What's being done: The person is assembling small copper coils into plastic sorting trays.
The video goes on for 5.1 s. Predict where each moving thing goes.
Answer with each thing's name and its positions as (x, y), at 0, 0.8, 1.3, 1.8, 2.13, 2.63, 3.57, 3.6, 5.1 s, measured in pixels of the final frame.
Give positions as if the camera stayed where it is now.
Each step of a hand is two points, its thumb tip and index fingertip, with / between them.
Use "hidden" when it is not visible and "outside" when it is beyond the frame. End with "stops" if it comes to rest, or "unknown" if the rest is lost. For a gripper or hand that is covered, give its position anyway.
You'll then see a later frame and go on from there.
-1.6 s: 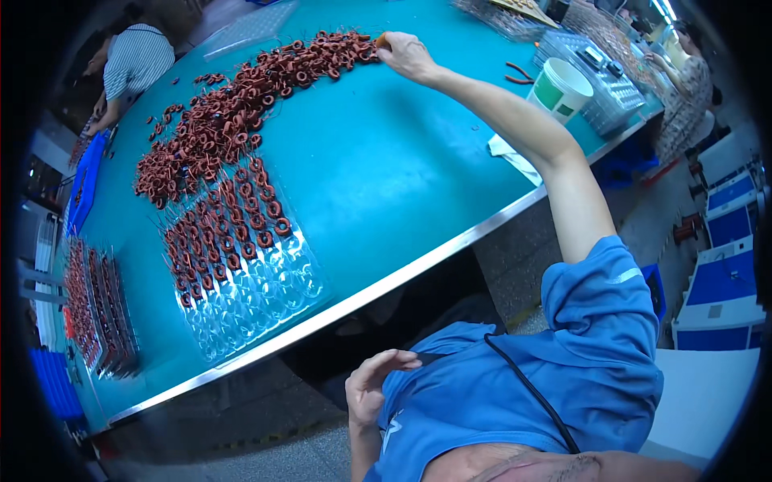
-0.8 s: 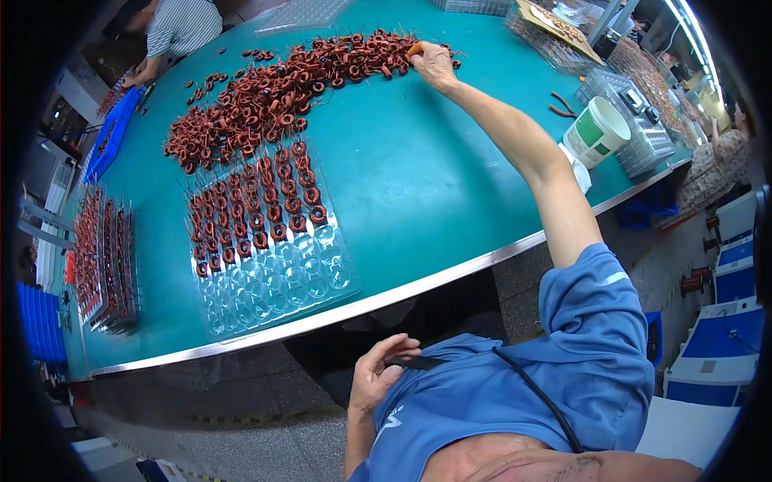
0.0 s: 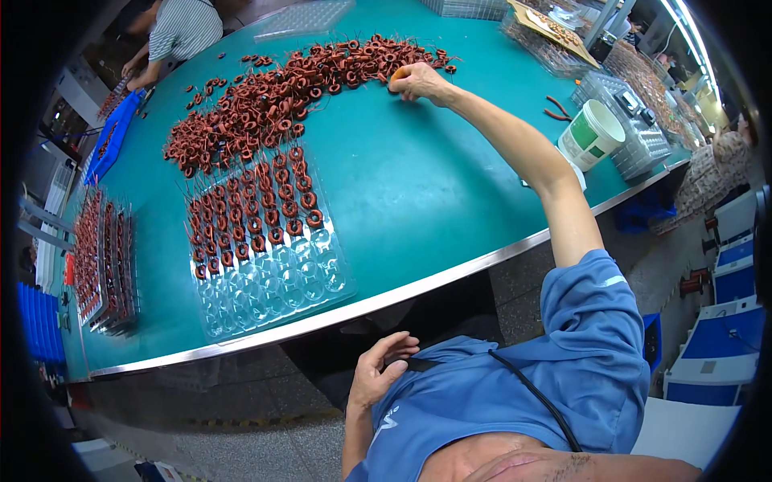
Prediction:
copper wire ring coil: hidden (367, 104) (359, 124) (362, 258) (341, 275) (361, 279) (337, 289) (337, 289) (348, 293)
left hand: (408, 364)/(406, 332) (425, 374)/(422, 342) (420, 363)/(412, 335) (371, 265)/(348, 241) (319, 281)/(345, 264) (386, 298)/(373, 271) (354, 302)/(343, 275) (354, 302)/(342, 275) (339, 303)/(358, 288)
right hand: (391, 86)/(391, 85) (378, 99)/(388, 88) (353, 112)/(357, 104) (357, 236)/(350, 206) (368, 267)/(354, 245) (374, 249)/(359, 251) (381, 255)/(365, 256) (382, 257)/(366, 253) (390, 262)/(378, 259)

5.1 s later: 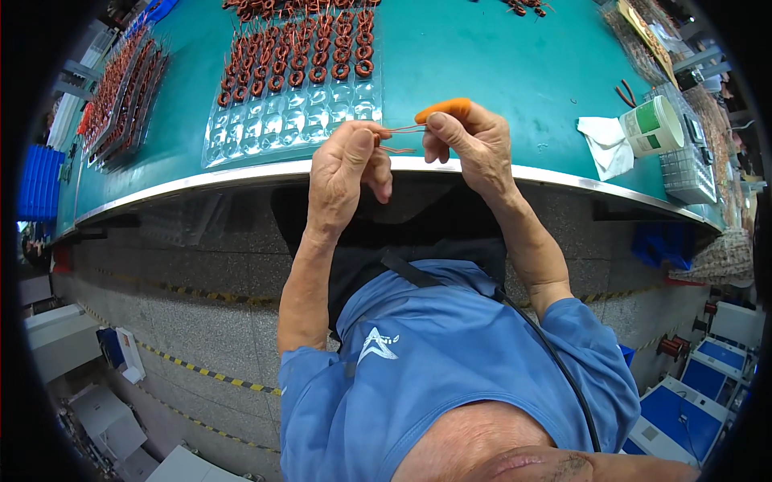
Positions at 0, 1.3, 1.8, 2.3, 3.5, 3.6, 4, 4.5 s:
copper wire ring coil: (374, 141) (394, 156) (384, 139) (381, 143) (363, 86) stops
left hand: (365, 134)/(388, 136) (406, 170)/(400, 142) (385, 140)/(393, 126) (387, 144)/(395, 136) (330, 228)/(329, 211) (329, 231)/(328, 215) (329, 223)/(329, 209) (399, 116)/(401, 100)
right hand: (435, 115)/(421, 114) (427, 129)/(418, 151) (429, 128)/(420, 133) (415, 125)/(409, 121) (506, 13)/outside (520, 16)/(514, 2) (511, 12)/(508, 9) (475, 35)/(463, 32)

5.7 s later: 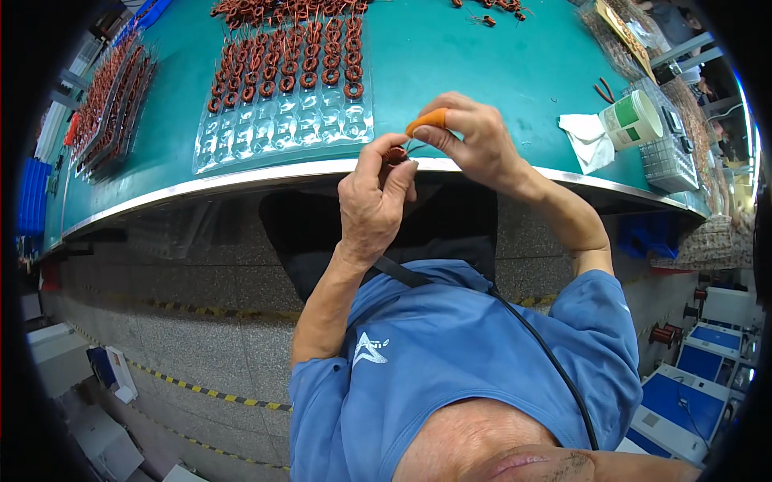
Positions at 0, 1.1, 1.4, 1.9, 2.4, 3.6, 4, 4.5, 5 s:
copper wire ring coil: (393, 155) (355, 140) (370, 146) (362, 152) (355, 157) (371, 155) (369, 160) (363, 105) (355, 110)
left hand: (413, 162)/(403, 141) (367, 141)/(368, 123) (385, 149)/(382, 131) (367, 153)/(382, 158) (365, 153)/(376, 146) (379, 152)/(381, 131) (376, 153)/(389, 149) (358, 186)/(351, 163) (333, 233)/(333, 217)
right hand: (421, 138)/(420, 130) (420, 126)/(405, 118) (411, 135)/(397, 138) (408, 133)/(396, 129) (403, 133)/(396, 130) (404, 140)/(405, 145) (385, 143)/(384, 137) (359, 92)/(359, 89) (487, 24)/(480, 5)

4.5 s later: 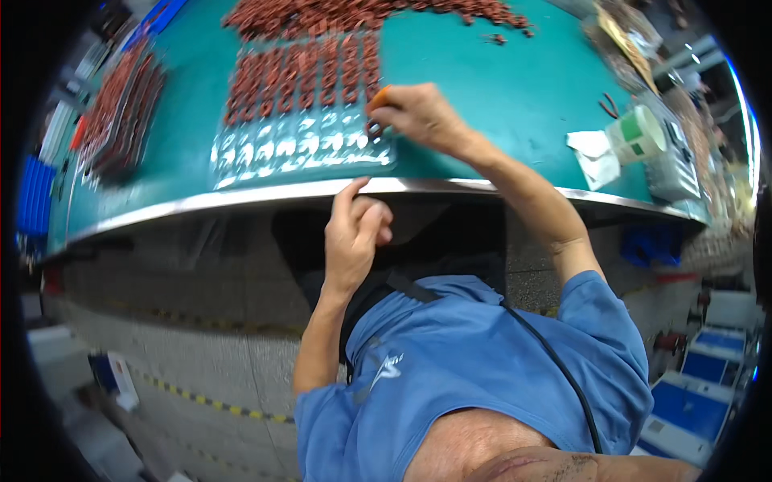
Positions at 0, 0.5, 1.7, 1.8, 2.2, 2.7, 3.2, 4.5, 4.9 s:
copper wire ring coil: hidden hidden (382, 200) (385, 199) (386, 194) (387, 187) (384, 179) (382, 184) (399, 191)
left hand: (372, 208)/(364, 185) (347, 253)/(346, 237) (407, 203)/(400, 185) (416, 204)/(407, 185) (403, 189)/(398, 172) (405, 188)/(406, 175) (406, 185)/(404, 163) (391, 180)/(403, 174) (415, 193)/(407, 177)
right hand: (370, 114)/(369, 111) (487, 40)/(480, 22) (412, 169)/(406, 163) (419, 169)/(412, 166) (423, 208)/(424, 198) (436, 163)/(427, 166) (428, 168)/(412, 171) (434, 162)/(422, 151) (434, 171)/(421, 185)

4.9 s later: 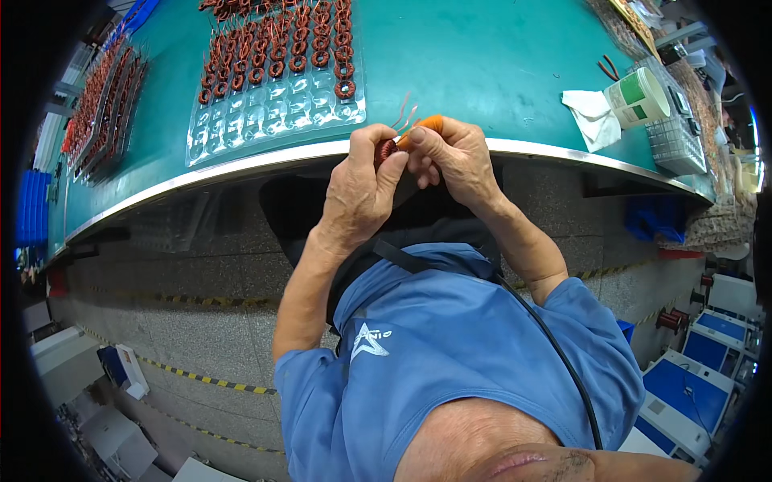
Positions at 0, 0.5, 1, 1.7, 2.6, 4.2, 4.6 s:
copper wire ring coil: (385, 152) (393, 147) (369, 143) (349, 107) stops
copper wire ring coil: hidden hidden hidden hidden outside (342, 162) (326, 168)
left hand: (396, 152)/(388, 134) (408, 160)/(393, 136) (370, 142)/(379, 128) (336, 180)/(331, 158) (333, 215)/(335, 206) (374, 168)/(366, 141) (354, 173)/(349, 146)
right hand: (417, 128)/(405, 144) (422, 137)/(422, 148) (419, 128)/(429, 102) (358, 87)/(354, 78) outside (408, 123)/(398, 129) (396, 114)/(370, 125)

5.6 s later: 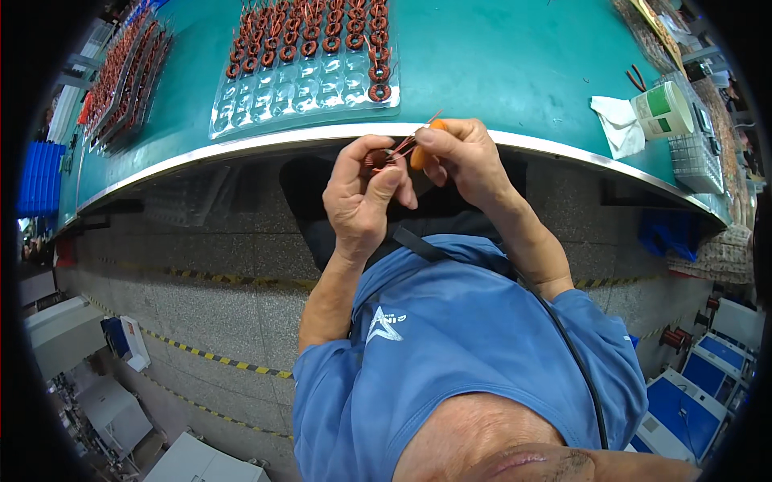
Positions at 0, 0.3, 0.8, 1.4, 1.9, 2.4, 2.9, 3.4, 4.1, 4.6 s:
copper wire ring coil: (378, 160) (380, 156) (371, 145) (393, 159) (398, 170) (399, 174) (396, 170) (393, 169) (383, 168) (378, 147)
left hand: (394, 168)/(388, 139) (357, 150)/(389, 150) (377, 148)/(381, 136) (405, 167)/(395, 140) (411, 192)/(407, 155) (410, 193)/(400, 164) (410, 182)/(386, 156) (411, 180)/(388, 157) (392, 183)/(381, 151) (378, 149)/(379, 126)
right hand: (421, 131)/(411, 149) (415, 134)/(404, 134) (454, 123)/(441, 133) (425, 139)/(417, 159) (417, 146)/(413, 157) (410, 146)/(409, 155) (409, 137)/(413, 146) (417, 134)/(420, 150) (414, 145)/(410, 156) (404, 136)/(402, 139)

